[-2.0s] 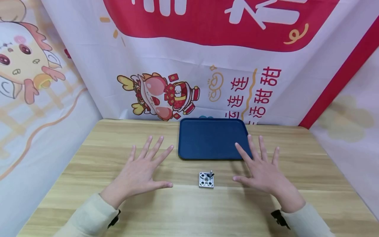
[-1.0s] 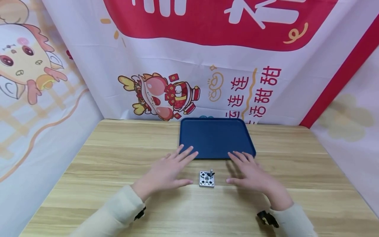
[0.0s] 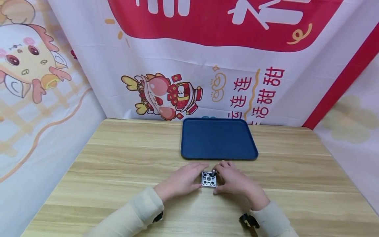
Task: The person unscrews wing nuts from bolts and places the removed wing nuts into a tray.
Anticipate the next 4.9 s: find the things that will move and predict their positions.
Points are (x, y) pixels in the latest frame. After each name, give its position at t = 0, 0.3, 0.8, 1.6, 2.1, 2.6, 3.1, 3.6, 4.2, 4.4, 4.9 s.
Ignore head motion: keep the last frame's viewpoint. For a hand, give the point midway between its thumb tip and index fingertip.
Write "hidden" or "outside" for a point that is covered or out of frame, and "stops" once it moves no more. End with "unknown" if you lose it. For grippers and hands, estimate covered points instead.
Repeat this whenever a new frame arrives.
square metal block with bolt: (209, 179) (209, 180) (210, 180) (213, 162) (213, 153) (216, 143) (211, 139) (215, 138) (212, 140) (212, 139) (207, 139)
black wing nut: (213, 174) (212, 174) (212, 175) (213, 155) (212, 146) (212, 137) (207, 136) (210, 133) (206, 134) (205, 135) (202, 137)
left hand: (203, 174) (203, 177) (203, 180) (208, 163) (209, 154) (211, 146) (209, 144) (201, 134) (204, 135) (203, 135) (200, 136)
right hand: (210, 181) (210, 181) (211, 180) (213, 159) (215, 149) (216, 143) (210, 139) (214, 137) (211, 139) (210, 139) (206, 141)

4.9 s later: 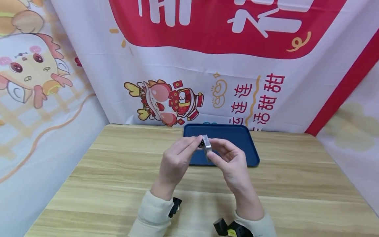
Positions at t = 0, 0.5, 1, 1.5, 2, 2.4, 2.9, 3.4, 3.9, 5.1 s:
square metal block with bolt: (207, 145) (207, 145) (207, 144) (214, 142) (210, 143) (208, 143) (205, 143) (211, 143) stops
black wing nut: (201, 144) (201, 141) (202, 140) (208, 138) (204, 139) (202, 140) (200, 139) (205, 139) stops
right hand: (205, 147) (206, 147) (206, 146) (212, 143) (209, 144) (207, 144) (205, 145) (209, 143) stops

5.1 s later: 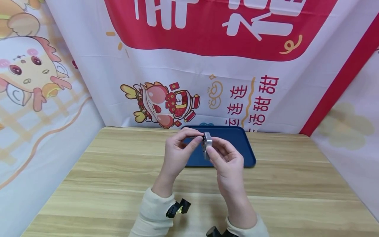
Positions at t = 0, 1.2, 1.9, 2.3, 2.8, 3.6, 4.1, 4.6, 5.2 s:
right hand: (206, 142) (209, 141) (209, 142) (209, 142) (214, 140) (210, 141) (210, 141) (213, 140) (214, 140)

